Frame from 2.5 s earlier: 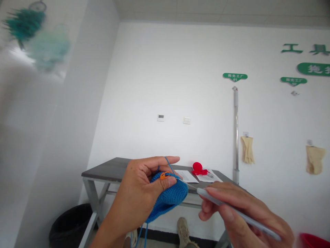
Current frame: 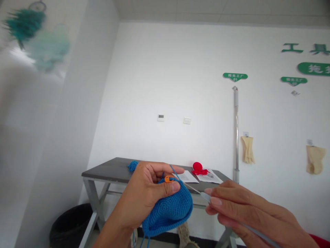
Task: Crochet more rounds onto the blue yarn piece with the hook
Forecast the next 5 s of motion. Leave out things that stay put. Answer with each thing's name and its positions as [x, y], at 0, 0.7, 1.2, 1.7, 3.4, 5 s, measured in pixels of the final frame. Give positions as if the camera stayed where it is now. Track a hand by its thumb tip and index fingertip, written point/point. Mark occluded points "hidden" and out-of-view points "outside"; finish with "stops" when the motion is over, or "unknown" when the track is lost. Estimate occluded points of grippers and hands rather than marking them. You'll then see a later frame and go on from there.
blue crocheted piece with orange stitch marker: [171, 208] [173, 207] [177, 208] [177, 211] [182, 195] [174, 209]
gray-handled crochet hook: [219, 205] [212, 191] [213, 191] [219, 197] [212, 208] [208, 209]
left hand: [189, 186]/[185, 174] [192, 184]/[186, 177] [194, 183]/[190, 180] [194, 184]/[188, 167] [186, 178]/[186, 162] [191, 178]/[179, 158]
right hand: [221, 222]/[219, 206] [214, 187]/[205, 181] [211, 187]/[205, 180] [213, 194]/[208, 185] [198, 199]/[195, 190] [198, 208]/[199, 197]

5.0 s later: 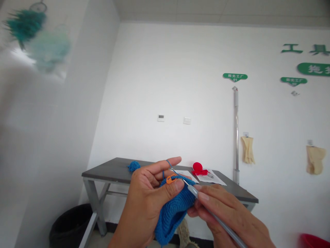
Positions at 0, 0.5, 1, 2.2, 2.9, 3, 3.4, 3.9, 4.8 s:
blue crocheted piece with orange stitch marker: [175, 209] [171, 197] [172, 201] [178, 196] [173, 192] [173, 192] [173, 194] [167, 196] [177, 203]
gray-handled crochet hook: [209, 209] [195, 197] [225, 210] [205, 206] [204, 194] [205, 192] [214, 189] [220, 199] [208, 185]
left hand: [192, 178]/[180, 158] [182, 176]/[179, 163] [180, 181]/[183, 174] [179, 169]/[180, 163] [190, 168]/[181, 152] [191, 168]/[181, 152] [187, 169]/[183, 157] [179, 176]/[182, 174] [193, 178]/[189, 174]
right hand: [198, 207]/[200, 197] [213, 222]/[193, 209] [218, 206]/[212, 197] [191, 193]/[188, 187] [193, 189]/[195, 180] [197, 188]/[198, 179] [205, 188]/[204, 181] [212, 199]/[206, 192] [207, 181]/[201, 175]

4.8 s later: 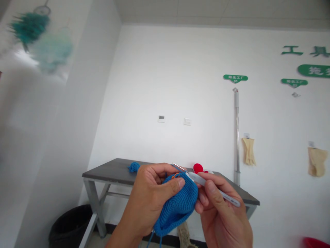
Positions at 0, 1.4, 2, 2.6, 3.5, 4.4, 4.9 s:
blue crocheted piece with orange stitch marker: [178, 203] [182, 207] [181, 208] [179, 206] [182, 197] [183, 199] [181, 211]
gray-handled crochet hook: [208, 185] [213, 198] [213, 195] [209, 189] [209, 190] [211, 200] [213, 196]
left hand: [193, 179]/[190, 174] [191, 178]/[182, 157] [190, 174]/[182, 161] [189, 168]/[184, 159] [189, 176]/[181, 154] [189, 177]/[181, 154] [193, 181]/[182, 158]
right hand: [208, 182]/[202, 176] [202, 189]/[201, 179] [201, 191]/[204, 181] [201, 188]/[201, 178] [201, 192]/[203, 182] [199, 198]/[203, 190] [204, 198]/[203, 185]

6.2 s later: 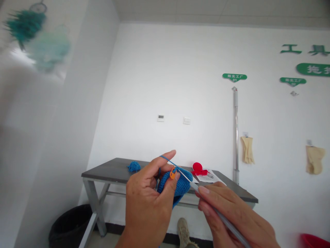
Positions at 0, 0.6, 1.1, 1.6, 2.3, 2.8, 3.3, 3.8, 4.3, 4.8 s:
blue crocheted piece with orange stitch marker: [177, 187] [180, 201] [182, 190] [176, 157] [164, 143] [160, 145] [161, 146] [172, 144] [177, 150] [178, 155]
gray-handled crochet hook: [213, 209] [217, 201] [203, 204] [195, 161] [184, 143] [179, 143] [200, 141] [195, 143] [191, 157] [205, 157]
left hand: [178, 169]/[177, 157] [190, 177]/[178, 155] [189, 170]/[176, 152] [187, 140]/[180, 131] [175, 131]/[169, 121] [170, 137]/[171, 127] [173, 138]/[175, 129] [181, 134]/[178, 122] [188, 136]/[183, 126] [189, 139]/[184, 124]
right hand: [201, 200]/[200, 191] [210, 199]/[207, 185] [195, 192]/[196, 183] [186, 156]/[187, 148] [179, 144]/[172, 136] [184, 151]/[174, 147] [196, 139]/[191, 137] [189, 136]/[185, 134] [184, 152]/[183, 143] [202, 152]/[200, 143]

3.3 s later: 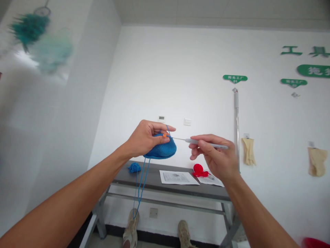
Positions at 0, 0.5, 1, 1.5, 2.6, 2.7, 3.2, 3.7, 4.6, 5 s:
blue crocheted piece with orange stitch marker: [162, 147] [173, 145] [179, 152] [180, 157] [172, 163] [172, 165] [166, 175] [164, 185] [191, 199] [192, 205]
gray-handled crochet hook: [202, 143] [196, 145] [192, 159] [207, 159] [211, 163] [214, 164] [227, 171] [237, 172] [213, 181] [215, 184]
left hand: [175, 140]/[176, 131] [182, 136]/[179, 124] [189, 138]/[185, 128] [190, 141]/[186, 126] [183, 141]/[181, 129] [184, 142]/[182, 129] [185, 155]/[187, 145] [185, 167]/[191, 160] [202, 181]/[191, 158] [204, 178]/[193, 156]
right hand: [197, 141]/[193, 139] [190, 138]/[186, 135] [185, 154]/[185, 145] [204, 154]/[202, 145] [204, 161]/[201, 150] [207, 162]/[203, 151] [215, 171]/[210, 162] [228, 174]/[215, 167] [215, 175]/[205, 169] [216, 178]/[205, 173]

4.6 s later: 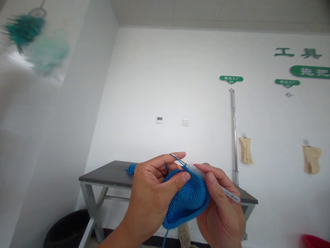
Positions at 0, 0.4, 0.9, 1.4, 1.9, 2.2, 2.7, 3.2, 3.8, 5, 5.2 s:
blue crocheted piece with orange stitch marker: [187, 198] [187, 204] [178, 191] [171, 175] [166, 172] [167, 171] [168, 172] [169, 173] [169, 175] stops
gray-handled crochet hook: [208, 180] [211, 183] [202, 180] [186, 172] [177, 168] [175, 165] [174, 168] [175, 170] [175, 172] stops
left hand: [198, 180]/[187, 157] [199, 177]/[189, 156] [191, 175]/[180, 154] [173, 157]/[173, 158] [167, 163]/[166, 161] [168, 165]/[167, 162] [170, 165]/[169, 164] [169, 169]/[169, 168] [169, 170]/[169, 168] stops
right hand: [210, 174]/[201, 168] [210, 177]/[201, 172] [186, 176]/[191, 169] [178, 168]/[177, 162] [172, 168]/[171, 163] [171, 166]/[169, 161] [170, 169]/[167, 165] [170, 169]/[168, 168] [170, 170]/[168, 170] stops

